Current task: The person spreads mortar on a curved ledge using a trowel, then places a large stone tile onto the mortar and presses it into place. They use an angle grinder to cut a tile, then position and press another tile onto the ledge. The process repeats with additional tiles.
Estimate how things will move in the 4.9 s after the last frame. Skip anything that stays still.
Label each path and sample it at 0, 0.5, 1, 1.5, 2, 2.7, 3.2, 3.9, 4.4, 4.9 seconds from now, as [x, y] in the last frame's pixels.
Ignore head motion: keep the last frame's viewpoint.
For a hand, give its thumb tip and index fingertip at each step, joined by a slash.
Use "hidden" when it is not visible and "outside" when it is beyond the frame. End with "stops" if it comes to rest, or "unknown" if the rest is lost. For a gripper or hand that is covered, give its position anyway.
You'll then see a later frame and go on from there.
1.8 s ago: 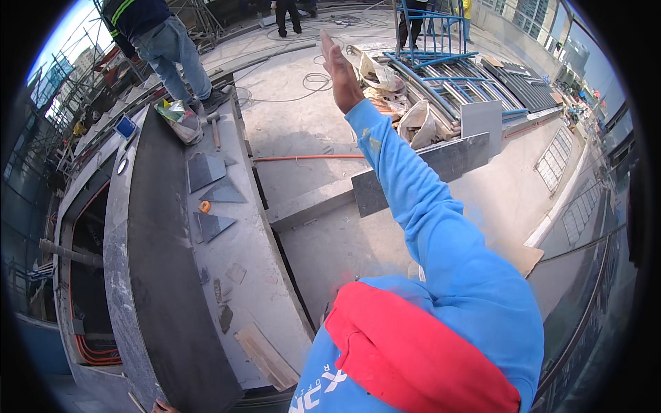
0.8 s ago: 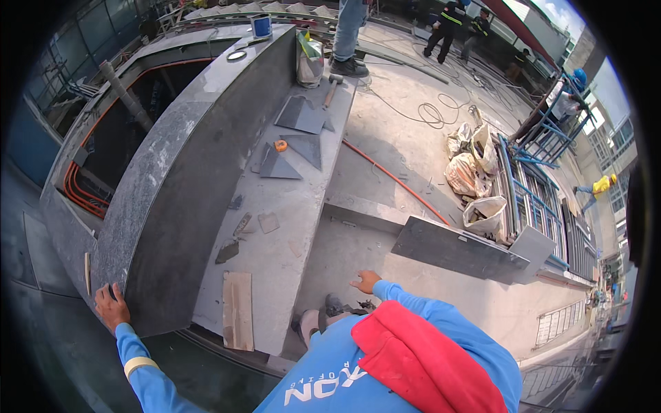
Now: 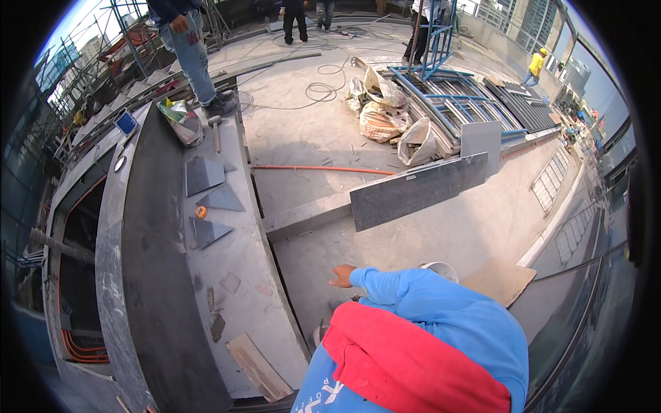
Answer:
left hand: [147, 406]/[145, 412] [147, 407]/[145, 412] [148, 407]/[145, 411] [147, 407]/[146, 411] [151, 406]/[146, 409] [153, 407]/[151, 412] [154, 406]/[148, 410] [163, 412]/outside stops
right hand: [328, 284]/[330, 271] [327, 283]/[329, 271] [325, 284]/[327, 271] [324, 284]/[326, 272] [334, 278]/[335, 265] [326, 315]/[323, 303] [268, 306]/[271, 290] [99, 298]/[94, 283] [101, 302]/[103, 291] [99, 301]/[105, 292]

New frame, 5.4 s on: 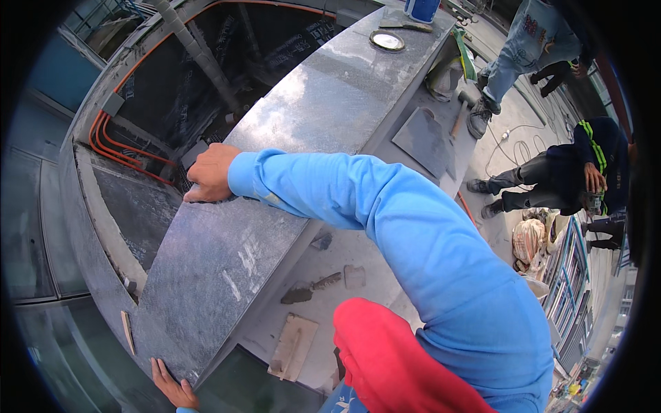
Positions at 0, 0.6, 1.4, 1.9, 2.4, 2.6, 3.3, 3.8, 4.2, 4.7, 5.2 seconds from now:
left hand: [182, 380]/[158, 361] [188, 376]/[161, 359] [186, 371]/[159, 356] [184, 375]/[158, 357] [183, 375]/[157, 358] [184, 374]/[158, 357] [182, 363]/[158, 350] [175, 364]/[154, 352] [267, 360]/[238, 331] [352, 352]/[342, 331] [440, 315]/[430, 304]
right hand: [189, 199]/[206, 183] [191, 189]/[213, 170] [192, 181]/[210, 160] [192, 190]/[209, 171] [190, 191]/[207, 169] [190, 191]/[206, 168] [280, 292]/[277, 268] [459, 266]/[477, 245] [536, 254]/[549, 246] [565, 221]/[573, 215] [556, 188]/[560, 186]

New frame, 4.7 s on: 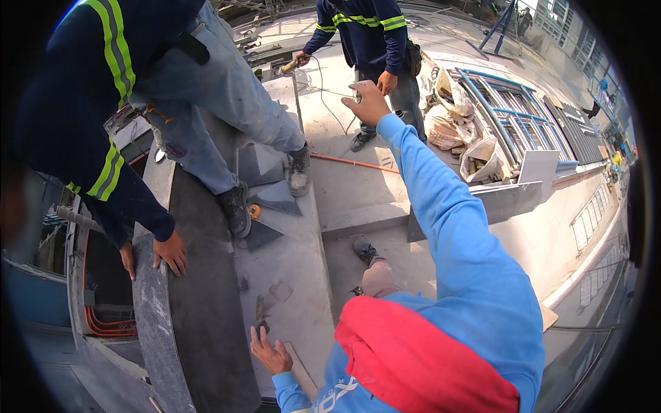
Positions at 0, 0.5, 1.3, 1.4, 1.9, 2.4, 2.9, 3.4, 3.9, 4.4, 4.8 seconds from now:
angle grinder: [290, 66] [290, 66] [290, 66] [290, 66] [290, 66] [290, 66] [290, 66] [290, 66] [290, 66] [290, 66] [414, 130]
left hand: [277, 340]/[261, 330] [340, 266]/[328, 265] [355, 254]/[345, 254] [352, 256]/[343, 257] [350, 261]/[341, 260] [343, 245]/[335, 245] [345, 245]/[337, 246] [349, 223]/[340, 222] [422, 164]/[415, 160] [434, 234]/[436, 227] [379, 277]/[372, 282]
right hand: [342, 100]/[351, 85] [360, 82]/[363, 76] [354, 94]/[355, 88] [353, 92]/[354, 85] [347, 73]/[348, 65] [335, 74]/[338, 67] [332, 67]/[335, 61] [349, 63]/[351, 55] [417, 73]/[409, 62] [439, 103]/[421, 80] [431, 112]/[414, 105]

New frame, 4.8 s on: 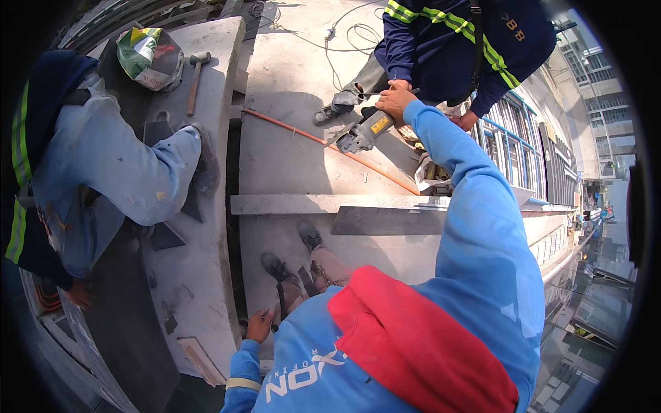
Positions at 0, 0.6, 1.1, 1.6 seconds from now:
angle grinder: [372, 127] [345, 135] [314, 174] [264, 230]
left hand: [272, 313]/[267, 310] [283, 303]/[277, 298] [273, 340]/[267, 333] [270, 368]/[264, 358]
right hand: [400, 125]/[379, 107] [364, 148]/[348, 122] [329, 220]/[312, 205] [274, 274]/[256, 264]

